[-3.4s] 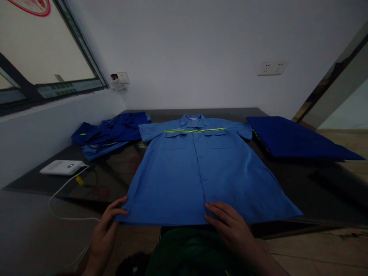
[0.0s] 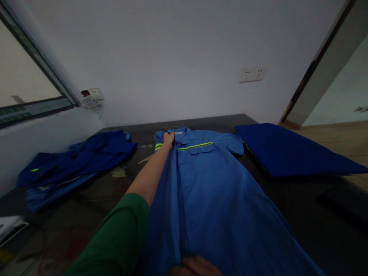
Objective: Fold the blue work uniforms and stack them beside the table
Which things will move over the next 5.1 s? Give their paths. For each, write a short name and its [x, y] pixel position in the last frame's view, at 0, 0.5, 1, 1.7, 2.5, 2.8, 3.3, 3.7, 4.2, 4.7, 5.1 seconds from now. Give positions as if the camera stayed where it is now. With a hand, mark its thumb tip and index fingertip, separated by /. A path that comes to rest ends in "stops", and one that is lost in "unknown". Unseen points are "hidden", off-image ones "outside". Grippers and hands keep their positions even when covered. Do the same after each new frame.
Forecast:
light blue short-sleeved work shirt: [202, 188] [201, 187] [199, 183] [192, 168] [191, 169] [190, 168] [191, 175] [192, 181] stops
left hand: [175, 133]/[174, 132] [181, 134]/[178, 133] [161, 133]/[163, 128] [160, 132]/[160, 135] [164, 133]/[164, 134] [167, 138]/[168, 136] [170, 149]/[171, 143] [178, 155]/[177, 148] [173, 151]/[172, 147] stops

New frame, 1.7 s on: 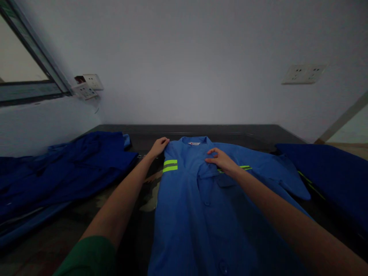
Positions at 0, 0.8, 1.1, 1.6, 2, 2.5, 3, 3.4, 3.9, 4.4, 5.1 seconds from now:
light blue short-sleeved work shirt: [216, 203] [215, 206] [216, 206] [218, 220] [220, 232] [220, 235] stops
left hand: [170, 141]/[170, 144] [176, 142]/[175, 143] [181, 152]/[182, 148] [185, 169]/[186, 160] [199, 184]/[197, 172] [192, 178]/[190, 170] [194, 175]/[193, 174] [194, 176]/[194, 171] [189, 181]/[195, 174] [193, 177]/[193, 175] [196, 176]/[200, 175]
right hand: [205, 160]/[206, 155] [208, 173]/[206, 167] [209, 173]/[207, 168] [211, 174]/[210, 168] [204, 180]/[203, 175] [204, 179]/[204, 174] [202, 180]/[201, 177] [200, 178]/[197, 175] [204, 176]/[198, 175] [200, 176]/[196, 174] [212, 187]/[212, 179]

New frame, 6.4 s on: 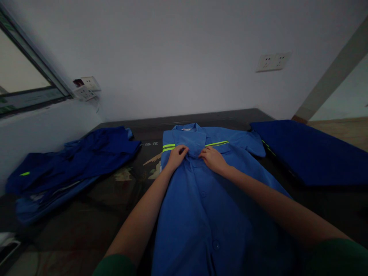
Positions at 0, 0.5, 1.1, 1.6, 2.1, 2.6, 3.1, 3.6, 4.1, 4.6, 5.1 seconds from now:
light blue short-sleeved work shirt: [207, 187] [206, 187] [206, 187] [206, 187] [210, 192] [215, 197] [213, 200] [216, 206] [218, 212] [217, 208] [217, 213]
left hand: [187, 149]/[188, 151] [178, 146]/[182, 144] [181, 152]/[183, 148] [181, 152]/[178, 145] [179, 165]/[180, 157] outside/[212, 245] outside outside outside outside outside
right hand: [202, 156]/[198, 158] [185, 153]/[185, 149] [191, 152]/[187, 152] [186, 164]/[182, 156] [186, 161]/[183, 155] [163, 167]/[162, 158] [173, 162]/[172, 154] [176, 165]/[175, 155] [174, 164]/[174, 159] [174, 169]/[174, 160] [173, 168]/[174, 158]

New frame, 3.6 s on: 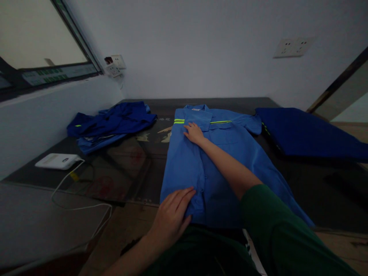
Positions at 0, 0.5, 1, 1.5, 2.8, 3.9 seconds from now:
light blue short-sleeved work shirt: [210, 158] [210, 160] [211, 160] [210, 162] [209, 148] [206, 149]
left hand: [187, 211]/[196, 192] [189, 207]/[200, 198] [191, 222]/[206, 203] [192, 232]/[203, 201] unknown
right hand: [184, 133]/[184, 126] [182, 132]/[183, 129] [182, 135]/[183, 130] [181, 134]/[183, 128] [176, 129]/[176, 126] [208, 118]/[208, 114]

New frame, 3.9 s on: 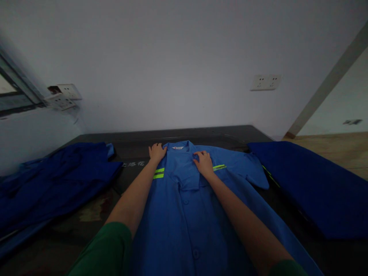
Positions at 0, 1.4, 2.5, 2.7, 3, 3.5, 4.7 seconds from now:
light blue short-sleeved work shirt: [198, 207] [195, 207] [196, 213] [197, 214] [197, 213] [196, 215] [198, 216]
left hand: [166, 147]/[162, 145] [171, 150]/[169, 145] [174, 163]/[178, 158] [173, 172]/[177, 172] [174, 181]/[177, 182] [177, 187]/[180, 184] [178, 184]/[178, 183]
right hand: [195, 160]/[194, 154] [188, 163]/[188, 158] [181, 185]/[173, 179] [181, 182]/[175, 180] [181, 182]/[178, 181] [183, 193]/[182, 187] [195, 186]/[189, 187]

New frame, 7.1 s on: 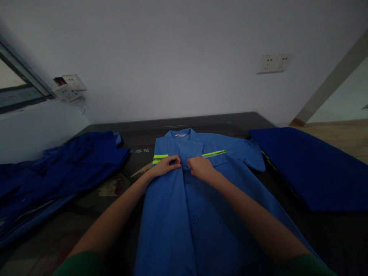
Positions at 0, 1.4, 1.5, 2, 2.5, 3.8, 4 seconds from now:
left hand: [181, 166]/[178, 166] [182, 167]/[183, 163] [182, 166]/[183, 162] [185, 167]/[187, 157] [185, 167]/[188, 156] [247, 147]/[245, 146] unknown
right hand: [194, 168]/[190, 167] [186, 166]/[185, 167] [186, 165]/[185, 167] [188, 162]/[186, 163] [321, 246]/[308, 243] unknown

